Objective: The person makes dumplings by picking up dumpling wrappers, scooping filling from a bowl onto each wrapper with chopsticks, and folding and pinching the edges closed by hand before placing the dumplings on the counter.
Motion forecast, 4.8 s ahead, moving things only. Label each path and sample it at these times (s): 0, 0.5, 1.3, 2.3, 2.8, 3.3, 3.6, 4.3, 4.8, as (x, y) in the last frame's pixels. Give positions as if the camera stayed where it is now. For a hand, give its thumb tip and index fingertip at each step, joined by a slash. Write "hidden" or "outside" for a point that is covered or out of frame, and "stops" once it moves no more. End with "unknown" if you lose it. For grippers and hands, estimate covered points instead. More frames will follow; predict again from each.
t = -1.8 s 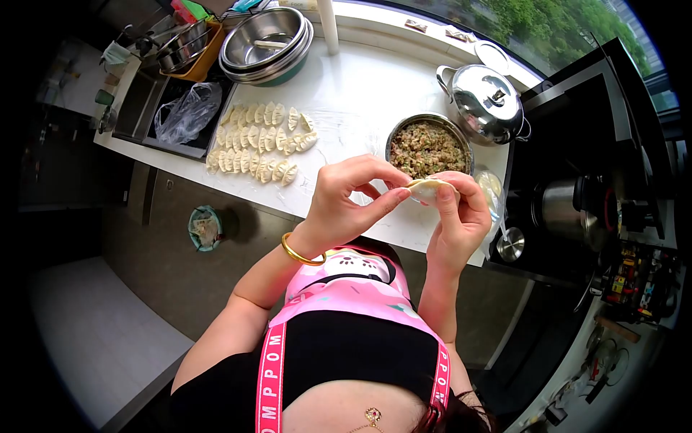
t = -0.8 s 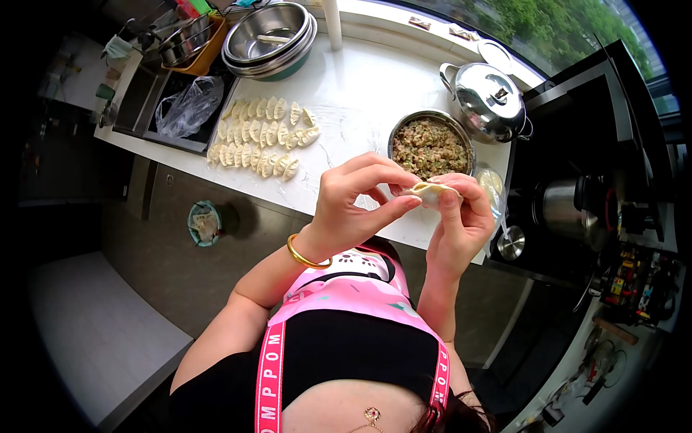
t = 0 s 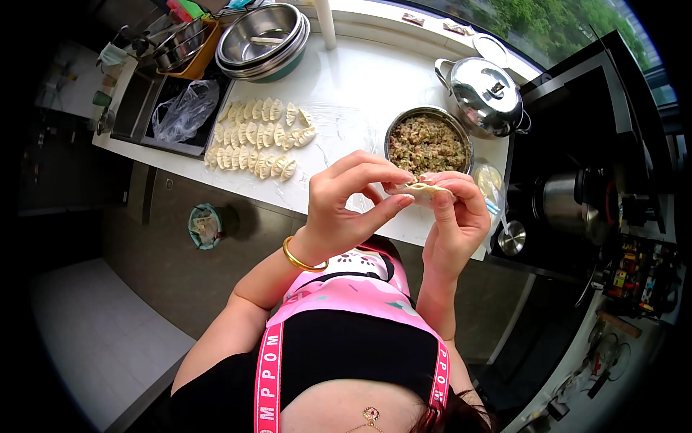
left hand: (405, 195)/(405, 180) (410, 194)/(411, 184) (407, 196)/(405, 183) (416, 200)/(413, 183) (407, 193)/(406, 186) (410, 197)/(408, 191) (403, 186)/(400, 177) (397, 178)/(395, 171) (401, 178)/(396, 170)
right hand: (435, 191)/(437, 186) (428, 194)/(434, 187) (434, 194)/(438, 190) (425, 202)/(431, 192) (418, 201)/(426, 194) (412, 201)/(423, 192) (414, 199)/(424, 191) (413, 193)/(433, 185) (420, 188)/(431, 185)

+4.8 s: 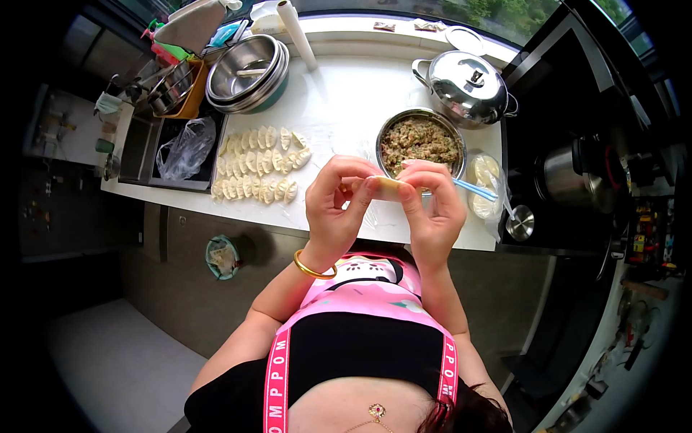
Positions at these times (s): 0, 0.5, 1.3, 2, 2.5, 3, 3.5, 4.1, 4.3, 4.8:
dumpling: (387, 188) (386, 184) (376, 180) (374, 173) (365, 169) (364, 170) (372, 172) (372, 171) (373, 175) (364, 175)
left hand: (376, 180)/(370, 174) (367, 174)/(364, 169) (360, 171)/(357, 166) (354, 163)/(351, 159) unknown
right hand: (395, 186)/(405, 182) (383, 186)/(399, 168) (395, 185)/(407, 182) (381, 175)/(397, 155) (389, 173)/(399, 168) (401, 176)/(400, 168) (402, 173)/(406, 177) (393, 168)/(399, 164) (381, 169)/(388, 167) (370, 167)/(374, 163)

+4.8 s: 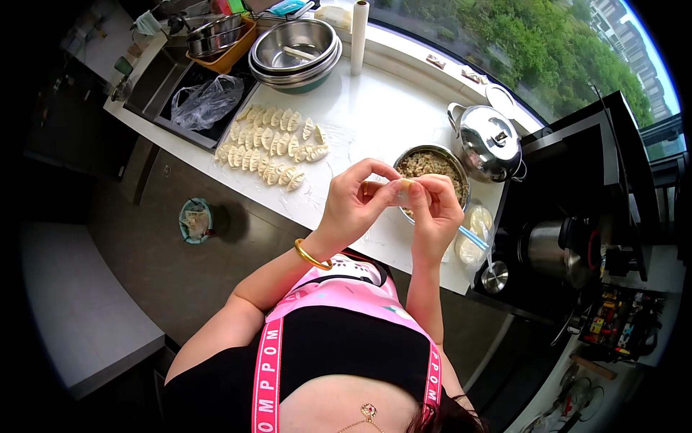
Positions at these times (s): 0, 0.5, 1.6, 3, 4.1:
dumpling: (402, 192) (401, 189) (394, 193) (391, 196) (390, 204)
left hand: (395, 187)/(395, 179) (390, 183)/(390, 176) (388, 190)/(387, 177) (386, 196)/(385, 173) (378, 200)/(381, 195)
right hand: (410, 187)/(414, 185) (412, 187)/(416, 185) (397, 190)/(403, 186) (391, 199)/(397, 186) (388, 203)/(393, 195)

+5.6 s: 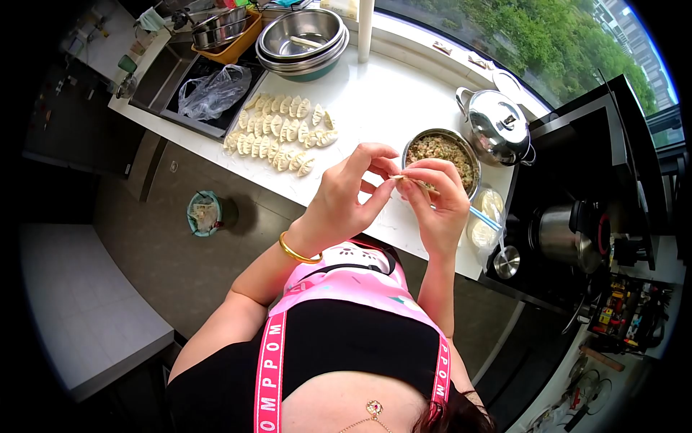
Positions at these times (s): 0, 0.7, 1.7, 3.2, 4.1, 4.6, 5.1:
dumpling: (407, 183) (406, 183) (406, 182) (409, 180) (406, 168) stops
left hand: (393, 182)/(394, 155) (388, 179)/(387, 175) (390, 179)/(391, 171) (402, 170)/(399, 167) (407, 163)/(407, 157) stops
right hand: (406, 181)/(406, 173) (398, 181)/(406, 175) (404, 182)/(409, 174) (413, 172)/(415, 167) (423, 172)/(424, 165) (416, 170)/(426, 164) (414, 169)/(419, 160)

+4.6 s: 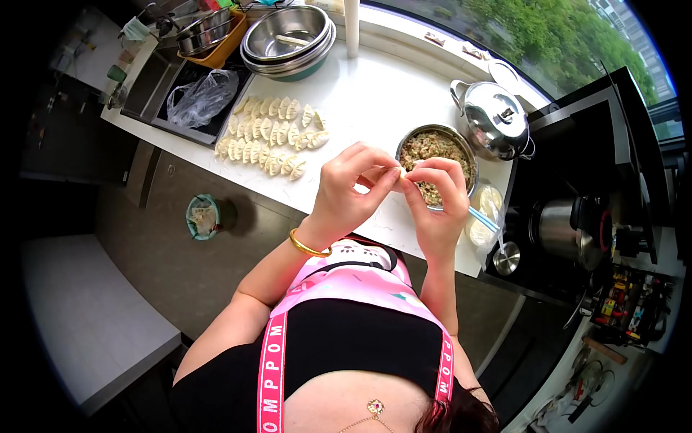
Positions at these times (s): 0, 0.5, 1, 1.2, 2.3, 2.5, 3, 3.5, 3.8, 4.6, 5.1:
dumpling: (396, 176) (391, 177) (389, 176) (392, 175) (385, 176) (384, 177) (390, 177) (390, 181) (381, 182) (388, 188) (384, 188)
left hand: (391, 173)/(394, 167) (391, 176)/(390, 167) (381, 174)/(384, 164) (385, 175)/(389, 162) (387, 176)/(387, 160) (387, 179)/(387, 163) (390, 176)/(394, 166) (389, 179)/(390, 174) (390, 184)/(387, 165) stops

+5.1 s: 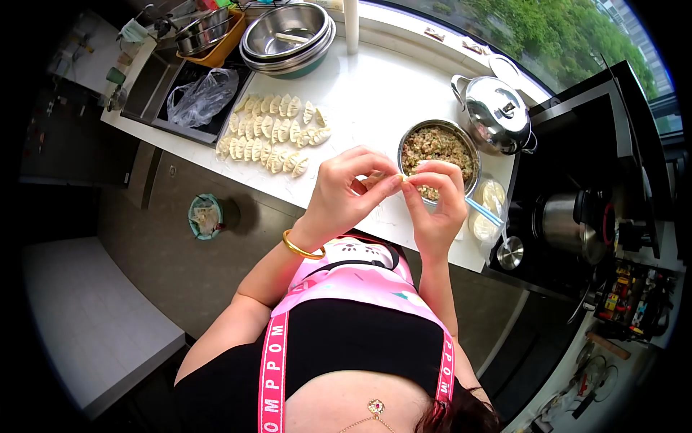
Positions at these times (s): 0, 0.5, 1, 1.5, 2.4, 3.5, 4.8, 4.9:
dumpling: (389, 181) (388, 182) (393, 182) (374, 179) (309, 167) (332, 173) stops
left hand: (392, 180)/(393, 173) (395, 194)/(396, 163) (400, 193)/(406, 157) (368, 183)/(368, 171) (316, 168)/(315, 167) (372, 196)/(372, 190) (375, 208)/(375, 201) (376, 209)/(377, 203)
right hand: (400, 185)/(412, 179) (400, 178)/(405, 175) (422, 172)/(416, 148) (408, 162)/(368, 158) (370, 188)/(355, 194) (492, 225)/(499, 219) (496, 225)/(499, 225) (497, 228)/(498, 229)

